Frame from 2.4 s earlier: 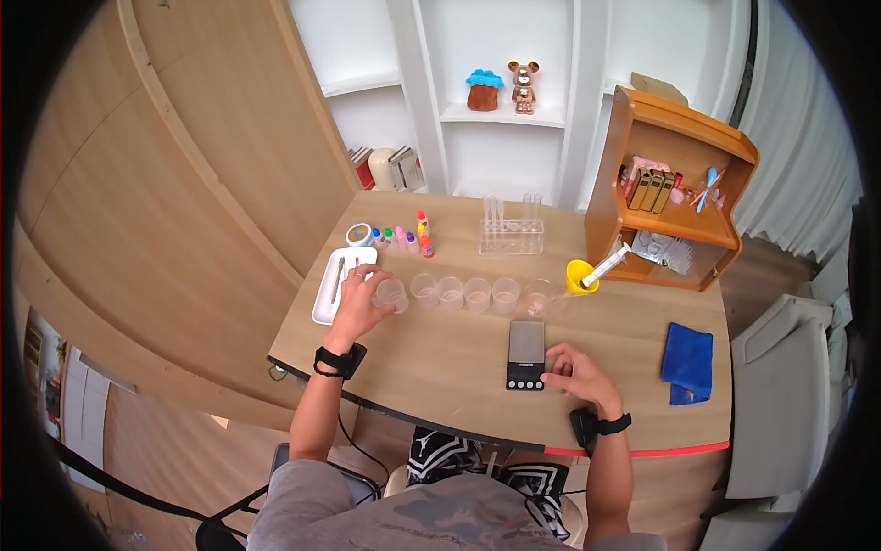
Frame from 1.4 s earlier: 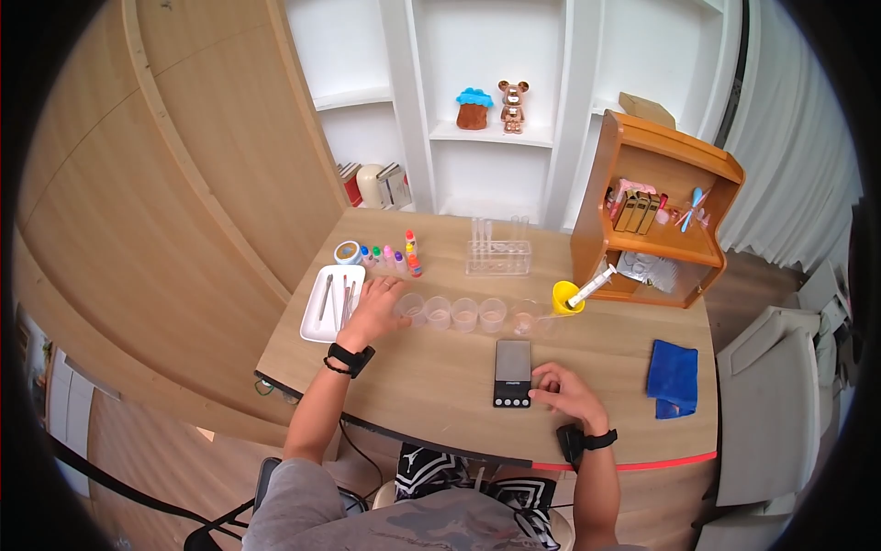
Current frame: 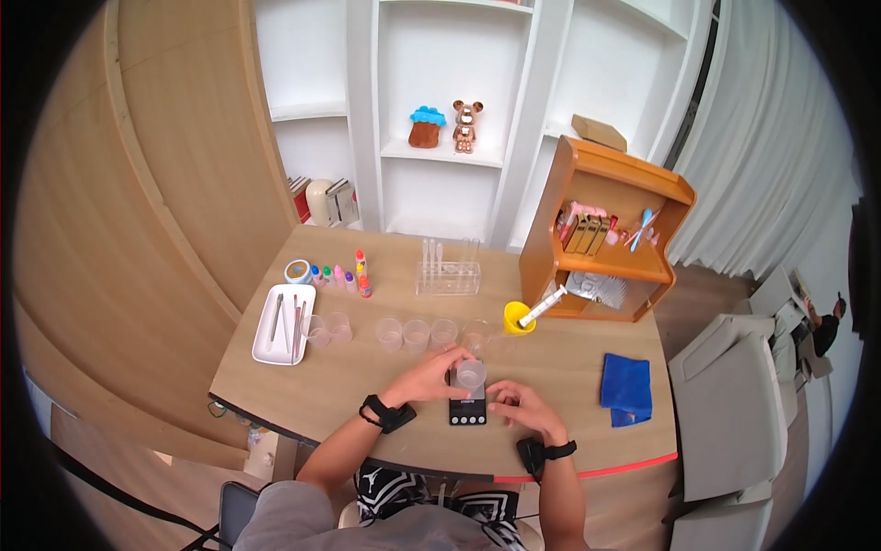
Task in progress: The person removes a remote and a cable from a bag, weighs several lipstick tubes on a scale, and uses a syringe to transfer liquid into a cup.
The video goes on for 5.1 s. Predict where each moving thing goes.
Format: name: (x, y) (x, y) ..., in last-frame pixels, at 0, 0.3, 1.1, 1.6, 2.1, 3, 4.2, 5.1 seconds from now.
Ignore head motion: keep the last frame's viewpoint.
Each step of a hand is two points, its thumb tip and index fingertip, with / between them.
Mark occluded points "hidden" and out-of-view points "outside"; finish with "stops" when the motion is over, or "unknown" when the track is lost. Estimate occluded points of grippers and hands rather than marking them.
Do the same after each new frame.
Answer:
thin transparent dropper: (493, 338) (493, 338) (493, 338) (502, 337) (509, 330) (482, 353) stops
right hand: (490, 409)/(488, 394) (492, 407)/(487, 392) (498, 399)/(493, 390) (522, 334)/(526, 341) (530, 319)/(536, 325) (493, 349)/(504, 349) (485, 350)/(498, 353) (485, 351)/(500, 355)

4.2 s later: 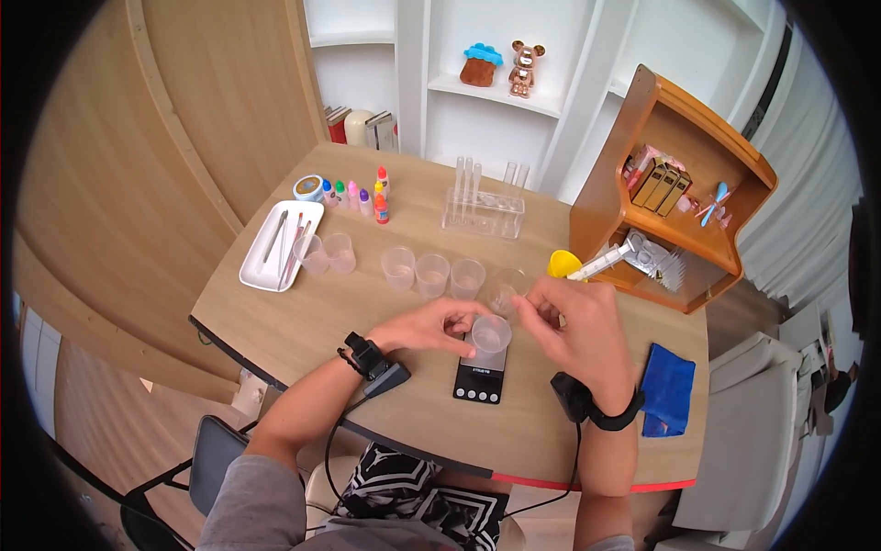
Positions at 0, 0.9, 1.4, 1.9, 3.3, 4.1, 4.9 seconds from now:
thin transparent dropper: (511, 306) (510, 309) (562, 277) (534, 291) stops
left hand: (475, 357)/(497, 326) (475, 356)/(498, 327) (475, 359)/(498, 327) (462, 360)/(452, 336) (459, 389)/(434, 369) stops
right hand: (520, 305)/(538, 312) (520, 306)/(540, 317) (598, 257)/(602, 265) (563, 284)/(568, 280) (476, 393)/(509, 369) (480, 394)/(508, 371) (491, 397)/(508, 375)

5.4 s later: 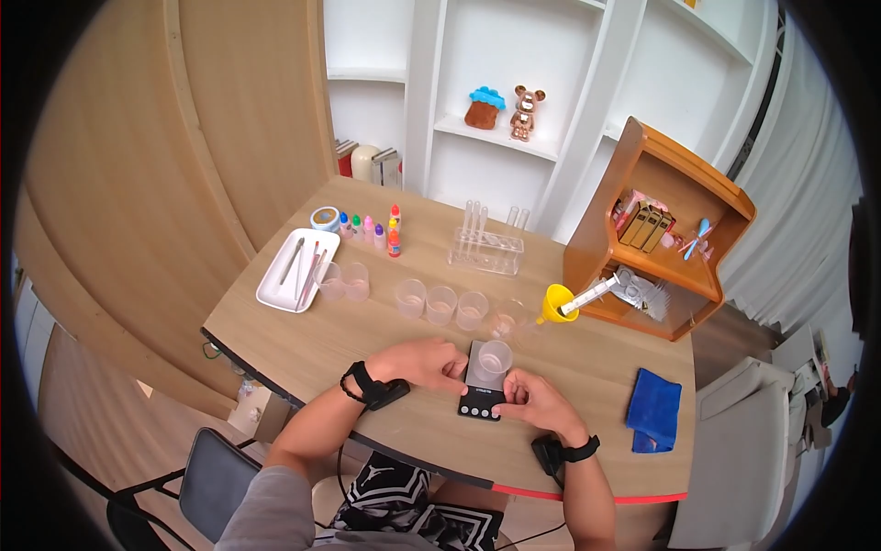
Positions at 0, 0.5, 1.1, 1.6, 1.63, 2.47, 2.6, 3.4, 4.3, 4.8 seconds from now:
clear plastic cup: (493, 360) (493, 361) (368, 309) (378, 293) (378, 293) hidden hidden (381, 289) stops
clear plastic cup: (412, 296) (412, 296) (412, 296) (412, 296) (412, 296) (412, 296) (412, 296) (490, 360) stops
left hand: (463, 392)/(444, 378) (495, 381)/(511, 344) (378, 327)/(383, 291) (381, 306)/(390, 275) (382, 306)/(390, 275) (408, 313)/(412, 280) (406, 315)/(411, 283) (488, 381)/(505, 345) (482, 377)/(498, 351) (481, 375)/(499, 352)
right hand: (495, 410)/(511, 397) (497, 401)/(512, 398) (502, 397)/(512, 397) (502, 398)/(512, 398) (502, 398)/(512, 398) (503, 398)/(512, 398) (503, 398)/(511, 398) (501, 397)/(511, 396) (527, 348)/(536, 322) (563, 303)/(563, 303)

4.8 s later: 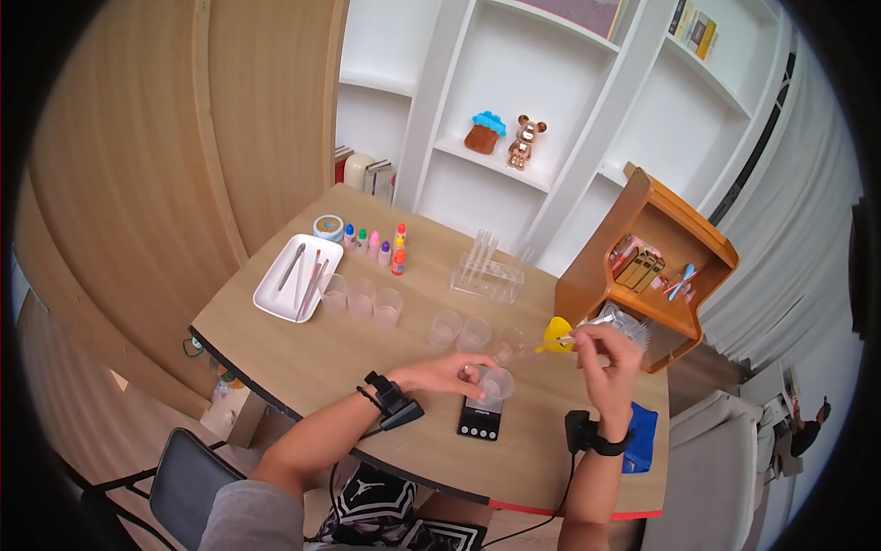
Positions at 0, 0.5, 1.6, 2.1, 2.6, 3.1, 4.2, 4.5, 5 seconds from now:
thin transparent dropper: (545, 346) (516, 370) (506, 369) (506, 369) (505, 369) (556, 344) (525, 353) stops
left hand: (484, 398)/(501, 377) (482, 399)/(500, 379) (484, 399)/(500, 379) (484, 398)/(499, 379) (485, 398)/(500, 379) (482, 401)/(493, 378) (467, 424)/(445, 412) (465, 426)/(445, 412) (464, 418)/(444, 409)
right hand: (576, 337)/(575, 337) (534, 368)/(531, 366) (529, 367)/(529, 367) (528, 368)/(528, 368) (527, 370)/(526, 370) (598, 331)/(590, 335) (532, 405)/(536, 403) (490, 423)/(510, 422) (478, 430)/(508, 413)

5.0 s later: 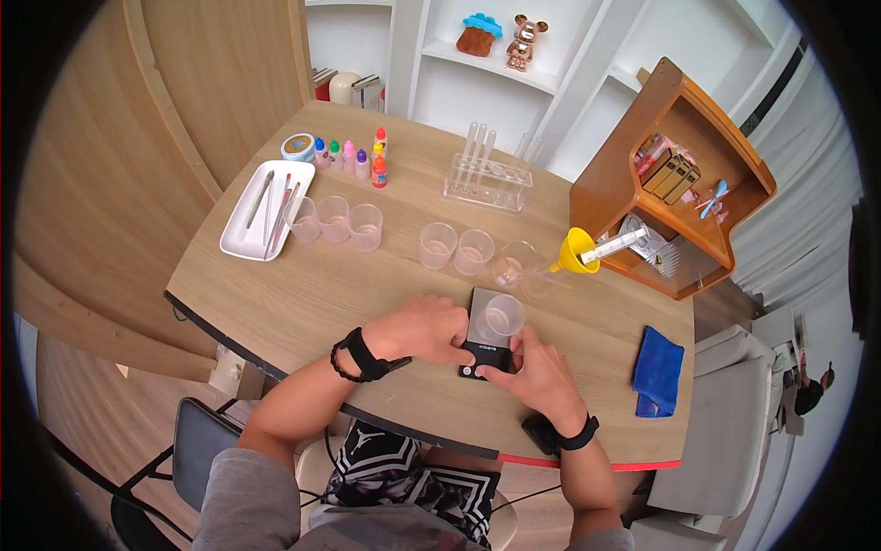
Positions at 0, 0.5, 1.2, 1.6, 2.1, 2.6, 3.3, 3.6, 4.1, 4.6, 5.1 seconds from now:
clear plastic cup: (501, 317) (501, 317) (501, 317) (501, 317) (501, 317) (501, 317) (425, 274) (397, 247) (400, 234) stops
clear plastic cup: (438, 245) (438, 245) (438, 245) (438, 245) (438, 245) (438, 245) (438, 245) (438, 245) (438, 245) (437, 247) (485, 308)
left hand: (466, 358)/(441, 347) (466, 355)/(441, 347) (466, 356)/(438, 347) (467, 356)/(439, 347) (467, 356)/(441, 346) (496, 346)/(515, 288) (428, 301)/(443, 257) (398, 268)/(410, 227) (405, 254)/(417, 211) (433, 265)/(440, 225) (480, 331)/(496, 287)
right hand: (483, 372)/(518, 350) (490, 373)/(519, 350) (499, 376)/(519, 355) (499, 375)/(521, 358) (502, 373)/(525, 360) (505, 366)/(525, 360) stops

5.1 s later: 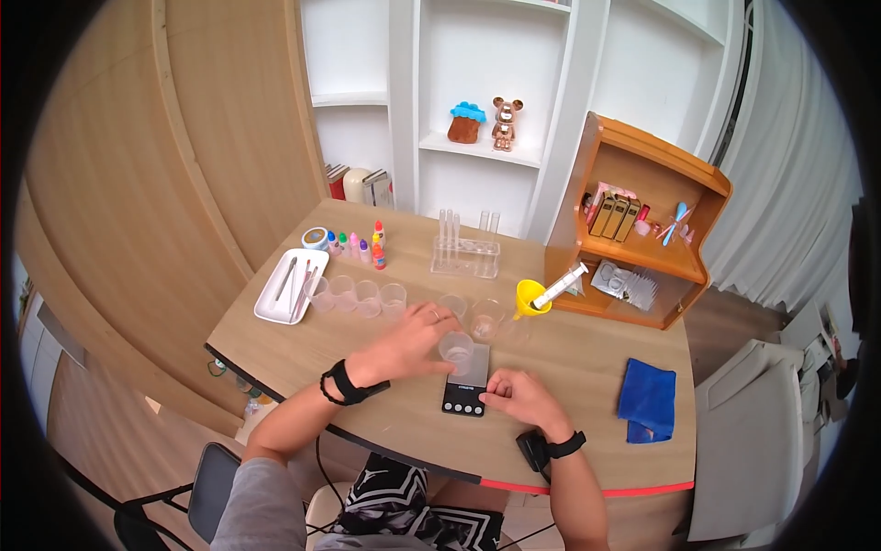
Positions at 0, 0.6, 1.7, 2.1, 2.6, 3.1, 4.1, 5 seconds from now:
thin transparent dropper: (507, 321) (507, 321) (507, 321) (507, 321) (511, 312) (489, 333) stops
left hand: (449, 368)/(458, 332) (454, 374)/(454, 343) (440, 391)/(427, 385) stops
right hand: (483, 398)/(494, 397) (484, 397)/(494, 396) (486, 389)/(495, 391) (517, 339)/(525, 330) (521, 291)/(520, 291) (488, 315)/(490, 313) (479, 316)/(483, 315) (479, 318)/(484, 318)

